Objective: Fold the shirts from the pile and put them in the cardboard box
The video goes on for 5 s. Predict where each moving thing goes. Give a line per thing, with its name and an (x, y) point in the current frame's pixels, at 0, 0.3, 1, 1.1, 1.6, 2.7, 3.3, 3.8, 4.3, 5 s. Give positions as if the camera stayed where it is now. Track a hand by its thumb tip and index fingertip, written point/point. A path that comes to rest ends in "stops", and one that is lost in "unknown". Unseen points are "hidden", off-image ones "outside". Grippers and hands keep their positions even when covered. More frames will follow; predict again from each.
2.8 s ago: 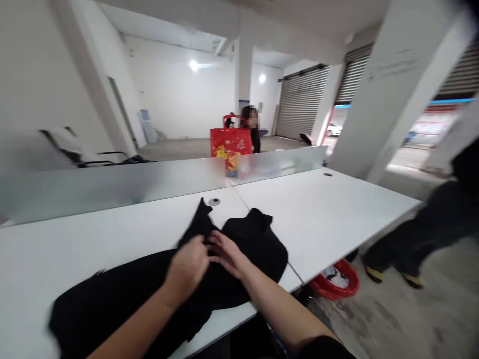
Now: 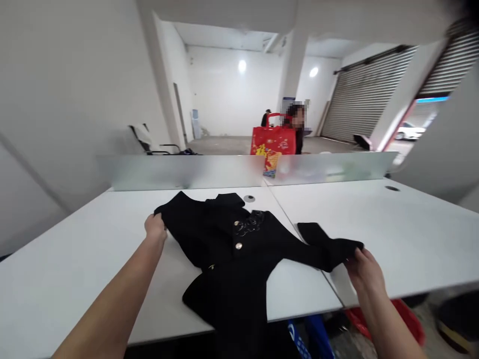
black cardigan with gold buttons: (234, 254) (226, 258) (228, 279) (229, 283) (230, 281) (233, 292) (234, 293) (228, 245) (222, 225) (223, 237)
left hand: (165, 213)/(163, 213) (148, 230)/(142, 226) (145, 258)/(148, 253) (147, 263)/(145, 259) (202, 218)/(208, 213) (178, 232)/(184, 225) (161, 226)/(169, 225) unknown
right hand: (350, 245)/(353, 246) (345, 239)/(347, 233) (298, 235)/(300, 240) (301, 236)/(302, 238) (285, 244)/(284, 241) (303, 255)/(301, 247) (308, 242)/(305, 237) (364, 186)/(343, 175) (280, 177)/(278, 173) (268, 257)/(261, 260)

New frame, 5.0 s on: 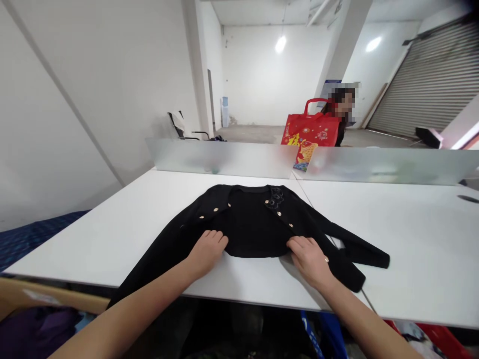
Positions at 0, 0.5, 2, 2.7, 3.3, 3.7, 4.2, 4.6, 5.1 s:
black cardigan with gold buttons: (251, 224) (249, 256) (258, 250) (257, 254) (256, 253) (256, 252) (255, 251) (252, 229) (250, 224)
left hand: (219, 247)/(224, 248) (209, 240)/(209, 236) (244, 273)/(250, 260) (241, 206)/(244, 202) (240, 204)/(241, 206) (233, 202)/(235, 200) (210, 211)/(220, 209) (211, 190)/(215, 183) (218, 268)/(222, 247)
right hand: (296, 251)/(287, 253) (307, 250)/(302, 247) (305, 294)/(294, 290) (261, 215)/(266, 215) (258, 217)/(260, 219) (275, 210)/(272, 205) (295, 214)/(286, 210) (286, 193)/(285, 184) (300, 248)/(295, 235)

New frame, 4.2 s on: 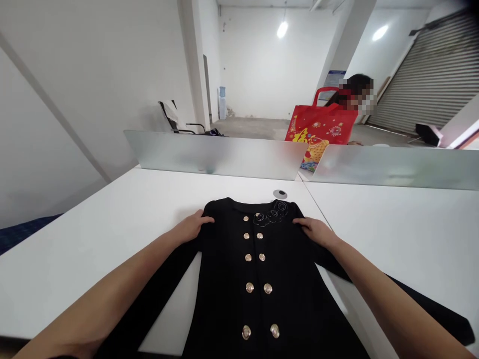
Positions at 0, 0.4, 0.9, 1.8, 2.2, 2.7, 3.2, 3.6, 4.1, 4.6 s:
black cardigan with gold buttons: (257, 274) (253, 245) (252, 246) (252, 256) (253, 256) (253, 258) (253, 253) (252, 252) (244, 254) (241, 253)
left hand: (202, 223)/(214, 219) (204, 197)/(208, 187) (210, 314)/(215, 278) (187, 315)/(207, 296) (227, 313)/(242, 301) (245, 345)/(252, 324) (282, 305)/(290, 285) (269, 306)/(286, 293) (260, 311)/(281, 303) (258, 311)/(280, 303)
right hand: (304, 226)/(292, 220) (294, 200)/(291, 189) (316, 279)/(308, 259) (339, 300)/(320, 271) (298, 313)/(280, 294) (292, 322)/(279, 300) (310, 317)/(294, 298) (349, 309)/(333, 293) (437, 278)/(424, 261) (420, 280)/(439, 283)

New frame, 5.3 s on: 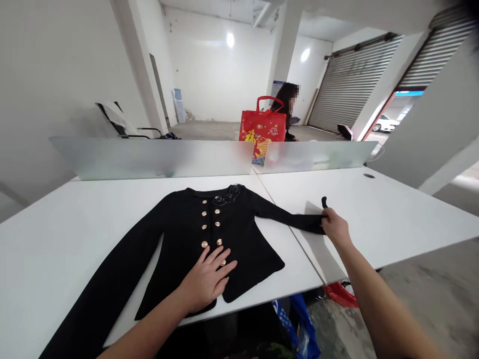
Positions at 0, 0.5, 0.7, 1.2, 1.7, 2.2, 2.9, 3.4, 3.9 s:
left hand: (223, 276)/(237, 262) (240, 299)/(243, 268) (251, 282)/(254, 266) (243, 269)/(243, 247) (218, 261)/(221, 250) (193, 236)/(194, 224) (111, 297)/(109, 300) (162, 276)/(166, 259) (190, 268)/(192, 252)

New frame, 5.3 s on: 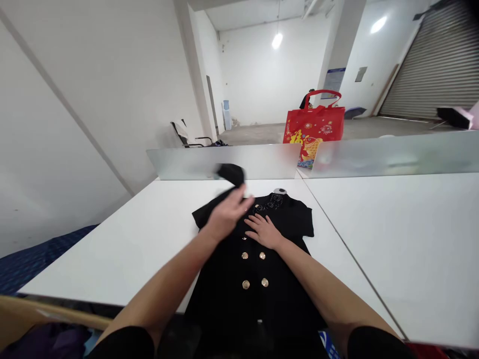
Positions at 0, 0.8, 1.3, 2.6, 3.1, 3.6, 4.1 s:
black cardigan with gold buttons: (253, 254) (259, 257) (259, 257) (254, 256) (252, 270) (255, 234) (255, 239)
left hand: (230, 206)/(241, 194) (210, 218)/(212, 212) (207, 215)/(206, 206) (196, 314)/(220, 301) (184, 328)/(206, 314) (214, 214)/(212, 216) unknown
right hand: (246, 233)/(245, 222) (292, 214)/(290, 208) (301, 213)/(300, 210) (337, 327)/(317, 297) (357, 334)/(336, 314) (291, 207)/(295, 212) (292, 214)/(294, 216)

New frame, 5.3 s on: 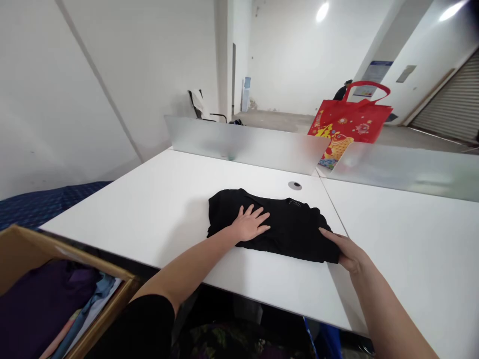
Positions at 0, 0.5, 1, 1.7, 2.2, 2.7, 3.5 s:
black cardigan with gold buttons: (271, 226) (240, 214) (227, 217) (235, 214) (226, 219) (231, 219) (231, 247)
left hand: (270, 227)/(269, 215) (247, 225)/(249, 212) (196, 214)/(203, 207) (212, 223)/(227, 219) (207, 231)/(219, 220) (218, 215)/(224, 212) unknown
right hand: (318, 232)/(316, 234) (254, 193)/(253, 190) (220, 237)/(218, 224) (226, 226)/(228, 214) (232, 214)/(234, 202) (237, 216)/(241, 209) (244, 235)/(249, 230)

